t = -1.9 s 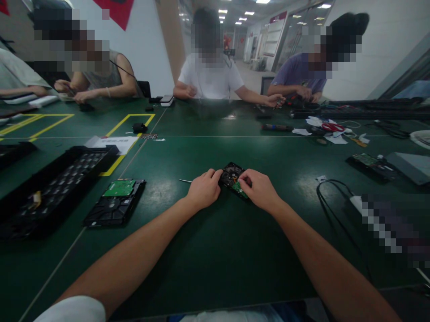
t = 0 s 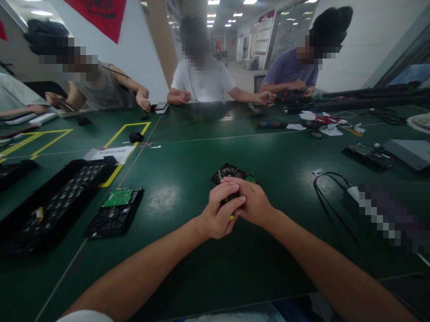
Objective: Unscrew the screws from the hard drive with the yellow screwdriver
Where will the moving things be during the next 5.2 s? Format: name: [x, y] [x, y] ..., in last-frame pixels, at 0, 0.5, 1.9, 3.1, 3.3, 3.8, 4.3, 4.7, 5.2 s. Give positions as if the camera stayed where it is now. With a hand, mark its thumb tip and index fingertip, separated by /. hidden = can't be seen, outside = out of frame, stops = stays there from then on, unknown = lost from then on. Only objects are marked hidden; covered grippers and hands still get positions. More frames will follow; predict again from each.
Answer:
black hard drive with green circuit board: [232, 175] [232, 175] [229, 178] [221, 179] stops
yellow and black screwdriver: [227, 200] [231, 196] [255, 179] [263, 171] [264, 171] [272, 174] [269, 179] stops
left hand: [236, 210]/[244, 198] [238, 219]/[240, 199] [237, 198]/[221, 174] [228, 193]/[218, 179] [223, 193]/[215, 177] [216, 193]/[213, 177] stops
right hand: [231, 199]/[223, 181] [233, 202]/[224, 191] [249, 176]/[250, 183] [279, 151]/[257, 160] [285, 150]/[258, 160] [282, 150]/[276, 164] [273, 173]/[277, 165] [276, 174]/[284, 170] [273, 157]/[270, 158]

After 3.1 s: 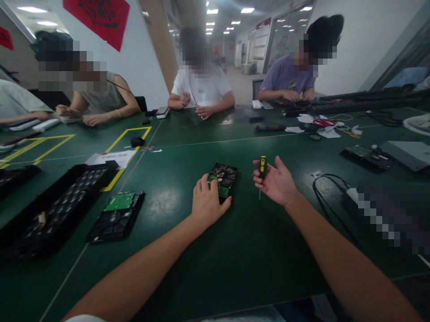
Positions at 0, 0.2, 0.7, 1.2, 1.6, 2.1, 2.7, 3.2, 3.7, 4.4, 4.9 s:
black hard drive with green circuit board: [221, 182] [220, 179] [217, 180] [220, 179] [220, 180] [220, 179] [231, 187] stops
yellow and black screwdriver: [262, 174] [263, 173] [271, 176] [268, 181] [268, 183] [267, 183] [263, 167] [248, 151] [250, 156] [248, 158] [246, 158]
left hand: [228, 196]/[218, 181] [223, 195]/[216, 180] [217, 196]/[213, 180] [217, 196]/[214, 179] [217, 196]/[214, 180] [218, 196]/[215, 179] [222, 205]/[225, 184] [223, 208]/[227, 186] [207, 181]/[209, 173] [200, 186]/[203, 185] [199, 191]/[204, 192]
right hand: [278, 154]/[256, 163] [283, 153]/[257, 163] [280, 153]/[275, 166] [272, 175]/[277, 167] [275, 176]/[283, 173] [272, 160]/[269, 161] [271, 128]/[282, 157] [247, 113]/[255, 137] [230, 136]/[241, 134] [238, 139]/[239, 135] [230, 146]/[229, 141]

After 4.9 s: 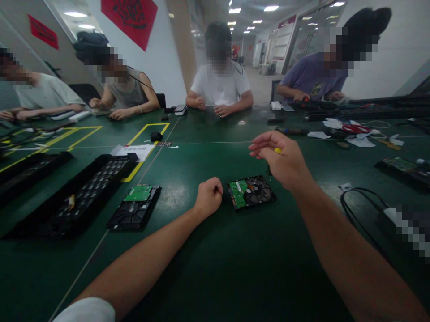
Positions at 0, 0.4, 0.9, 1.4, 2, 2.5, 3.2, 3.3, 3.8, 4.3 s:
yellow and black screwdriver: [272, 163] [270, 163] [267, 162] [255, 161] [257, 165] [254, 166] stops
left hand: [214, 192]/[219, 193] [219, 198]/[223, 201] [219, 192]/[227, 194] [240, 197]/[238, 180] [242, 211]/[239, 186] [243, 212]/[240, 186] [243, 210]/[240, 185] [242, 208]/[240, 184] [242, 206]/[237, 182] [235, 195]/[237, 183]
right hand: [256, 149]/[254, 143] [260, 147]/[258, 142] [247, 155]/[252, 152] [247, 158]/[251, 155] [250, 159]/[251, 159] [248, 162]/[249, 161] [245, 158]/[248, 158] [250, 150]/[246, 157] [249, 149]/[245, 153] [250, 150]/[247, 153]

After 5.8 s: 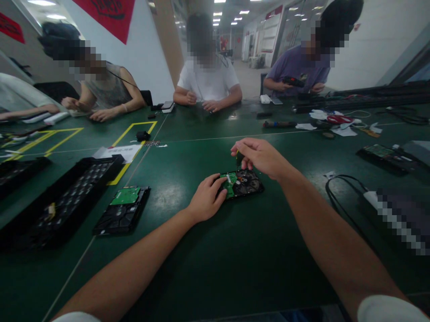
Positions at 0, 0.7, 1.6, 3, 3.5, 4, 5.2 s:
right hand: [234, 143]/[233, 151] [242, 144]/[238, 146] [239, 145]/[244, 138] [240, 147]/[242, 141] stops

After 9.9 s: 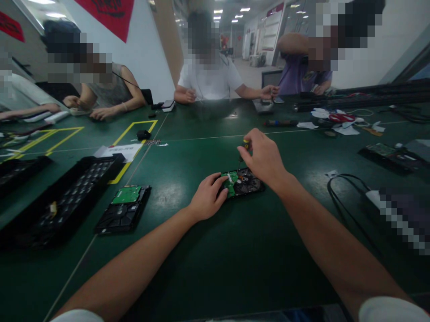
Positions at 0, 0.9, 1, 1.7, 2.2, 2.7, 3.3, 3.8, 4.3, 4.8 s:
black hard drive with green circuit board: [241, 183] [241, 184] [241, 183] [241, 182] [241, 183] [241, 183] [241, 184] [241, 184] [241, 185] [235, 178]
left hand: [227, 189]/[229, 176] [227, 190]/[229, 177] [227, 190]/[229, 177] [227, 189]/[229, 177] [227, 190]/[229, 177] [227, 190]/[229, 177] [227, 190]/[229, 177] [234, 200]/[228, 179] [233, 202]/[228, 182] [244, 207]/[227, 191]
right hand: [244, 146]/[243, 140] [243, 146]/[242, 141] [245, 146]/[243, 140] [245, 146]/[244, 139] [242, 145]/[242, 142] [241, 146]/[241, 143] [239, 147]/[237, 144] [238, 149]/[235, 143] [237, 151]/[232, 140] [233, 152]/[231, 142]

